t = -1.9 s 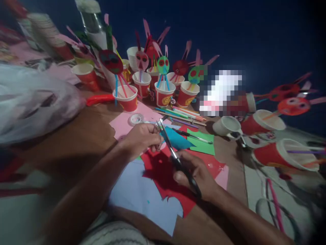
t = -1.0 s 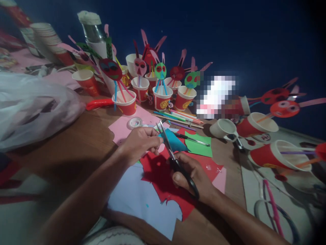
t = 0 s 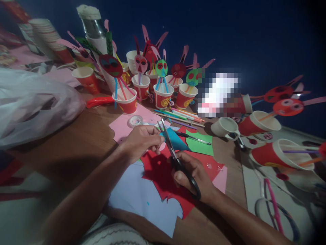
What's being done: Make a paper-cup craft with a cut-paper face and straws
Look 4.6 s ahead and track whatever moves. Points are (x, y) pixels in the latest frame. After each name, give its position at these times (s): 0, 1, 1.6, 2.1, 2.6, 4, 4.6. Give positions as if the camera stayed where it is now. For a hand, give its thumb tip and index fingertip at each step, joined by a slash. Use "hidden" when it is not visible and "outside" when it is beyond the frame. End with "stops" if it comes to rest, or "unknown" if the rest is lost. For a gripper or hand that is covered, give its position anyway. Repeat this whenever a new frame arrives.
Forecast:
turquoise paper piece: (175, 140) (173, 141) (172, 141) (176, 140) (176, 139) (168, 142) (171, 140)

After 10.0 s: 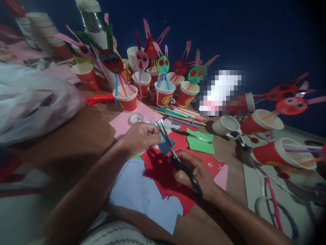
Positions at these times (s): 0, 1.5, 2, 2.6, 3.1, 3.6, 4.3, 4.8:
black-handled scissors: (177, 160) (177, 160) (177, 160) (194, 146) (193, 146) (201, 144) (198, 145) (190, 146)
turquoise paper piece: (166, 144) (166, 142) (166, 140) (158, 127) stops
small turquoise paper circle: hidden hidden hidden (169, 148) (176, 159) (181, 152) (181, 152) (175, 143)
left hand: (162, 139)/(155, 142) (162, 140)/(157, 140) (161, 140)/(156, 140) (169, 151)/(164, 151) (175, 164)/(171, 162) (183, 157)/(178, 153) (181, 154)/(177, 152) (177, 143)/(172, 143)
right hand: (172, 178)/(172, 166) (172, 177)/(172, 165) (171, 178)/(172, 167) (183, 163)/(184, 147) (177, 165)/(184, 150) (181, 155)/(190, 144) (180, 158)/(190, 147) (177, 161)/(183, 149)

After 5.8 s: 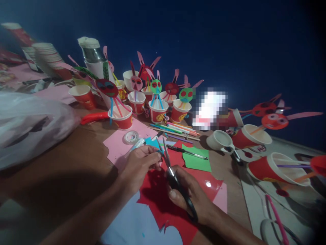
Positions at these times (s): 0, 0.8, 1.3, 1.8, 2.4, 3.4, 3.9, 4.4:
small turquoise paper circle: (160, 154) (163, 159) (163, 159) (163, 158) (163, 159) (162, 159) (160, 159) (158, 160)
left hand: (162, 154)/(159, 157) (166, 159)/(161, 161) (167, 161)/(161, 162) (168, 161)/(162, 163) (170, 161)/(161, 162) (169, 162)/(162, 164) (165, 163)/(162, 165) (161, 164)/(158, 167)
right hand: (167, 200)/(168, 183) (166, 200)/(167, 184) (168, 197)/(167, 183) (169, 198)/(168, 185) (169, 200)/(169, 186) (169, 199)/(172, 187) (170, 201)/(172, 189) (169, 204)/(170, 188)

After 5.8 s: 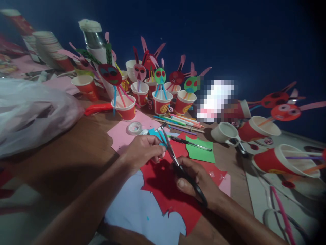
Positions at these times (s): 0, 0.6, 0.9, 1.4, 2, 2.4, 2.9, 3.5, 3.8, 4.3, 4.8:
black-handled scissors: (179, 167) (177, 167) (178, 168) (179, 168) (179, 167) (181, 167) (184, 162) (187, 156) (190, 153) (181, 165) (183, 162)
small turquoise paper circle: (164, 148) (165, 148) (165, 147) (164, 147) (163, 148) (163, 148) (165, 147) (166, 137) (164, 136) (151, 127) (153, 155)
left hand: (166, 148)/(162, 153) (167, 150)/(164, 153) (167, 150)/(164, 154) (165, 151)/(163, 155) (165, 152)/(161, 156) (165, 152)/(161, 157) (167, 149)/(164, 155) (163, 135)/(165, 141) (165, 134)/(164, 141) (152, 124)/(150, 130) (151, 150)/(151, 157)
right hand: (175, 186)/(175, 175) (174, 185)/(175, 175) (174, 184)/(176, 175) (174, 187)/(175, 175) (175, 186)/(175, 175) (175, 188)/(176, 175) (183, 173)/(181, 170) (186, 163)/(182, 163) (186, 161)/(185, 158) (174, 174)/(175, 161) (176, 171)/(177, 158)

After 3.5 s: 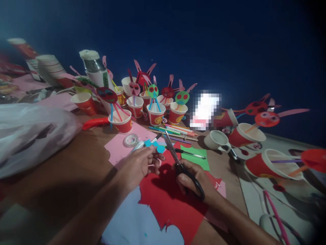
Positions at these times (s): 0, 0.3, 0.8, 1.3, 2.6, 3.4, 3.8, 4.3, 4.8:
black-handled scissors: (180, 167) (183, 164) (176, 176) (178, 173) (186, 162) (182, 166) stops
small turquoise paper circle: (160, 149) (158, 149) (146, 141) (149, 167) (149, 175) (155, 176) (159, 176) (159, 176) (154, 174)
left hand: (156, 148)/(159, 154) (158, 147)/(158, 154) (146, 139)/(144, 144) (147, 163)/(148, 169) (146, 176)/(150, 174) (148, 175)/(145, 182) (150, 170)/(146, 182) (158, 181)/(162, 178) (151, 173)/(150, 176)
right hand: (178, 175)/(176, 174) (179, 172)/(179, 169) (169, 185)/(170, 172) (171, 183)/(172, 169) (179, 170)/(180, 162) (175, 174)/(177, 165) stops

